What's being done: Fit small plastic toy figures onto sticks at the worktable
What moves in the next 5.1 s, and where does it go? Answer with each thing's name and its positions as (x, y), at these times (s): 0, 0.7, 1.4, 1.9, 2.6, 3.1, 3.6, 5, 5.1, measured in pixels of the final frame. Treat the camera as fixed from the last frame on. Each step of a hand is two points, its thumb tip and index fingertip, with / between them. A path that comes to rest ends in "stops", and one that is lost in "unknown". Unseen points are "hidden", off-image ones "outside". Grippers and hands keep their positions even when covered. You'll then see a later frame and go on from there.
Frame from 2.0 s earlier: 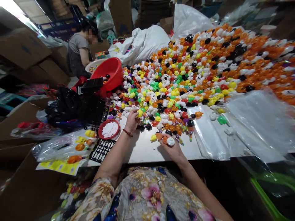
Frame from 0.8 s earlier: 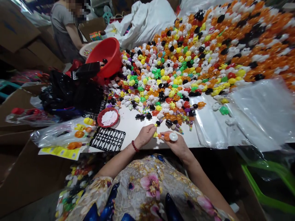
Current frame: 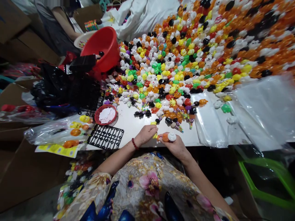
white toy figure on a stick: (171, 137) (168, 138) (171, 125) (167, 120) (163, 136) (164, 138) (160, 140) (205, 108) (205, 105)
stick with orange ornament: (165, 137) (162, 136) (165, 123) (160, 121) (157, 131) (158, 135) (158, 134) hidden hidden
yellow toy figure: (153, 124) (153, 124) (153, 124) (153, 124) (153, 124) (153, 124) (153, 124) (182, 112) (186, 109)
black toy figure: hidden (148, 114) (149, 112) (146, 121) (153, 131) (154, 134) hidden hidden hidden
left hand: (158, 129)/(152, 134) (156, 126)/(153, 133) (151, 115)/(152, 111) (146, 113)/(149, 117) (153, 122)/(155, 129) (157, 125)/(156, 133) (158, 125)/(157, 135) (183, 116)/(181, 110) (185, 116)/(185, 107)
right hand: (156, 139)/(157, 138) (155, 137)/(160, 139) (162, 126)/(161, 127) (159, 124)/(160, 127) (167, 137)/(156, 131) (167, 140)/(156, 136) (162, 143)/(154, 139) (196, 107)/(196, 103) (198, 104)/(201, 100)

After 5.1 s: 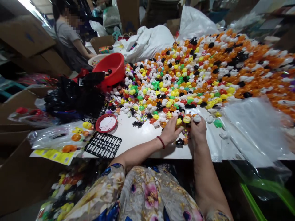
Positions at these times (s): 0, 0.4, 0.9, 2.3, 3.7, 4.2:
white toy figure on a stick: (197, 119) (171, 143) (163, 133) (171, 123) hidden hidden
red toy figure: hidden hidden (148, 122) (148, 122) (149, 135) (150, 138)
left hand: (179, 128)/(179, 119) (157, 127)/(160, 124) (152, 125)/(150, 127) (147, 131)/(146, 132) (153, 138)/(154, 134) (155, 137)/(154, 138)
right hand: (191, 118)/(193, 114) (168, 142)/(165, 139) (162, 135)/(159, 130) (168, 126)/(168, 123) (161, 136)/(157, 131) (161, 140)/(157, 137)

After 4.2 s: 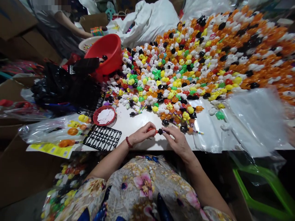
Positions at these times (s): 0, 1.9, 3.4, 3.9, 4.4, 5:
yellow toy figure: hidden (128, 121) (144, 134) (146, 133) (147, 127) hidden
stick with black ornament: (133, 114) (132, 114) (146, 133) (147, 133) (150, 126) (180, 107)
left hand: (157, 131)/(155, 131) (126, 117)/(127, 117) (146, 125)/(143, 132) (145, 123)/(143, 131) (144, 118)/(144, 126) (141, 113)/(141, 113)
right hand: (164, 133)/(159, 130) (134, 115)/(133, 114) (146, 134)/(146, 135) (147, 134)/(149, 135) (155, 127)/(155, 126) (178, 109)/(179, 106)

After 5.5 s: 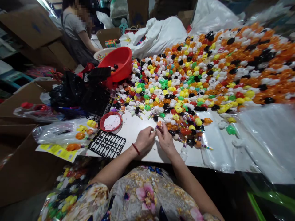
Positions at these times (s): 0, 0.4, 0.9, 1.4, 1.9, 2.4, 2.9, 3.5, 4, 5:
stick with orange ornament: (159, 125) (166, 130) (165, 133) (163, 142) (162, 144) (162, 144) hidden hidden hidden hidden
black toy figure: (155, 118) (159, 117) (155, 132) (157, 140) (159, 143) (160, 143) hidden hidden hidden hidden
white toy figure: hidden hidden hidden hidden hidden hidden hidden (141, 128) (137, 133) (141, 144)
thin striped toy stick: hidden hidden hidden hidden hidden hidden hidden (150, 114) (155, 125) (146, 148)
left hand: (155, 131)/(154, 133) (161, 119)/(159, 117) (157, 135)/(158, 129) (159, 140)/(158, 139) (162, 140)/(158, 143) (163, 140)/(159, 145) (160, 114)/(166, 111) (143, 132)/(144, 131) (138, 128)/(136, 131) (143, 140)/(141, 147)
right hand: (156, 130)/(158, 122) (165, 132)/(165, 126) (167, 135)/(163, 130) (165, 143)/(161, 140) (163, 143)/(162, 143) (161, 145)/(161, 146) (180, 128)/(180, 123) (150, 116)/(151, 113) (155, 126)/(153, 122) (144, 150)/(142, 152)

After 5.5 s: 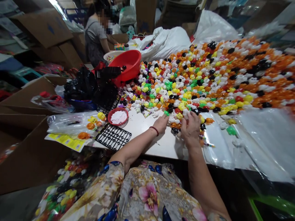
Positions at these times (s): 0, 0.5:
left hand: (166, 123)/(170, 120) (145, 125)/(142, 125)
right hand: (183, 118)/(184, 112) (147, 113)/(146, 113)

